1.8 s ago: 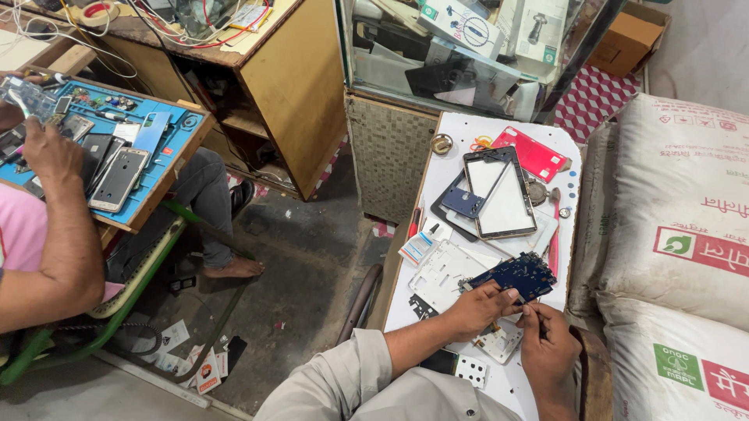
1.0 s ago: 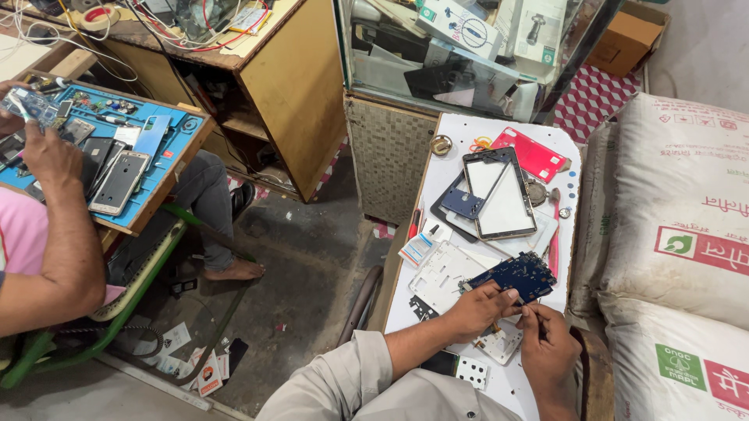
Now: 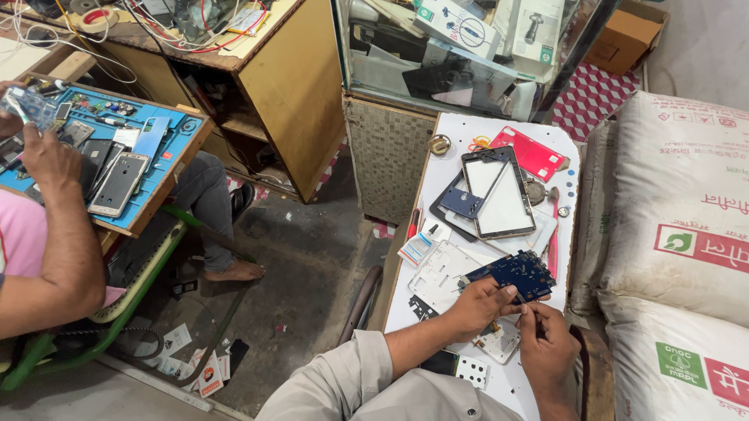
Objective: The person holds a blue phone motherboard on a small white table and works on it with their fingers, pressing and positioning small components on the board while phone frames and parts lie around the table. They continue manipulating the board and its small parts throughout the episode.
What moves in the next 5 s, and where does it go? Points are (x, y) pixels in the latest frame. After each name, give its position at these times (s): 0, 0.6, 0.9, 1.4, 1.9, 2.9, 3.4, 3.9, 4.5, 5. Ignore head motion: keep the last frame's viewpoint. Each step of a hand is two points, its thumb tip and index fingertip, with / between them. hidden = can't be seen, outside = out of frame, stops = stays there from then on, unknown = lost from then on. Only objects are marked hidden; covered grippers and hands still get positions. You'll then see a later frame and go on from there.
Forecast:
blue phone motherboard: (520, 276) (520, 278) (519, 277) (516, 275) (498, 270) (511, 283) (514, 274) (518, 280) stops
thin metal hand tool: hidden hidden hidden (528, 307) (553, 321) (521, 315) (518, 310) (529, 307) (532, 308) (525, 311)
left hand: (511, 288)/(525, 290) (513, 287)/(533, 290) (513, 286)/(530, 292) (509, 288)/(519, 293) (493, 283)/(515, 279) (502, 295)/(521, 296) (505, 287)/(518, 285) (509, 293)/(522, 291) (510, 290)/(526, 290) (510, 289)/(530, 286)
right hand: (525, 309)/(529, 307) (529, 310)/(534, 308) (528, 312)/(533, 309) (527, 314)/(532, 312) (552, 332)/(556, 333) (522, 319)/(528, 315) (521, 315)/(527, 311) (528, 313)/(533, 308) stops

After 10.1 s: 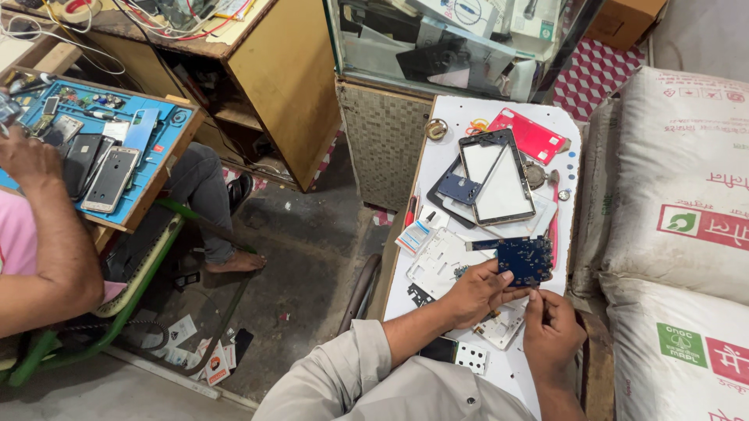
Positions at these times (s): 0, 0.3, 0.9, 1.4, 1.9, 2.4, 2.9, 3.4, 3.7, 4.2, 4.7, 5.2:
blue phone motherboard: (523, 260) (524, 264) (524, 264) (525, 264) (520, 257) (530, 265) (533, 265) (533, 263) (538, 271) (511, 271) (516, 278) (511, 274)
thin metal hand tool: (535, 289) (530, 289) (531, 289) (534, 288) (536, 287) (557, 289) (558, 285) (563, 294) (556, 299) (534, 307) (536, 300) hidden
left hand: (508, 272)/(527, 266) (509, 275)/(529, 270) (508, 274)/(528, 271) (508, 273)/(527, 271) (505, 267)/(514, 256) (508, 270)/(516, 264) (508, 271)/(525, 256) (514, 277)/(520, 259) (514, 276)/(524, 263) (487, 267)/(483, 278) (487, 275)/(502, 274) (485, 270)/(499, 268)
right hand: (530, 294)/(535, 294) (529, 296)/(533, 294) (528, 295)/(533, 292) (530, 293)/(534, 291) (528, 293)/(532, 291) (552, 299)/(553, 300) (555, 296)/(555, 297) (554, 301)/(559, 297) (548, 306)/(555, 301) (530, 308)/(536, 302) (531, 305)/(539, 288) (537, 296)/(539, 283)

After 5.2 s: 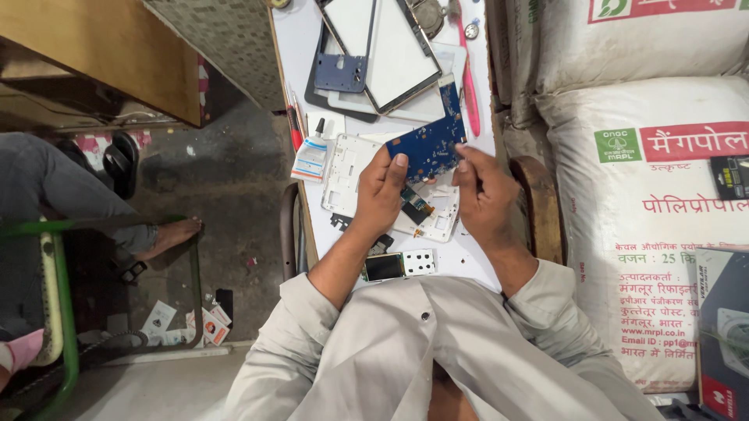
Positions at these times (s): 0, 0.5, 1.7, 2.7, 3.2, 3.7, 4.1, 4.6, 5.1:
blue phone motherboard: (428, 147) (430, 148) (444, 159) (452, 153) (452, 138) (454, 133) (457, 131) stops
left hand: (399, 154)/(416, 143) (405, 157)/(415, 146) (425, 178)/(429, 149) (431, 174)/(438, 142) (434, 168)/(439, 134) stops
right hand: (460, 163)/(459, 147) (447, 176)/(443, 158) (454, 172)/(455, 163) (448, 170)/(447, 157) (449, 163)/(447, 149) (451, 161)/(447, 145) stops

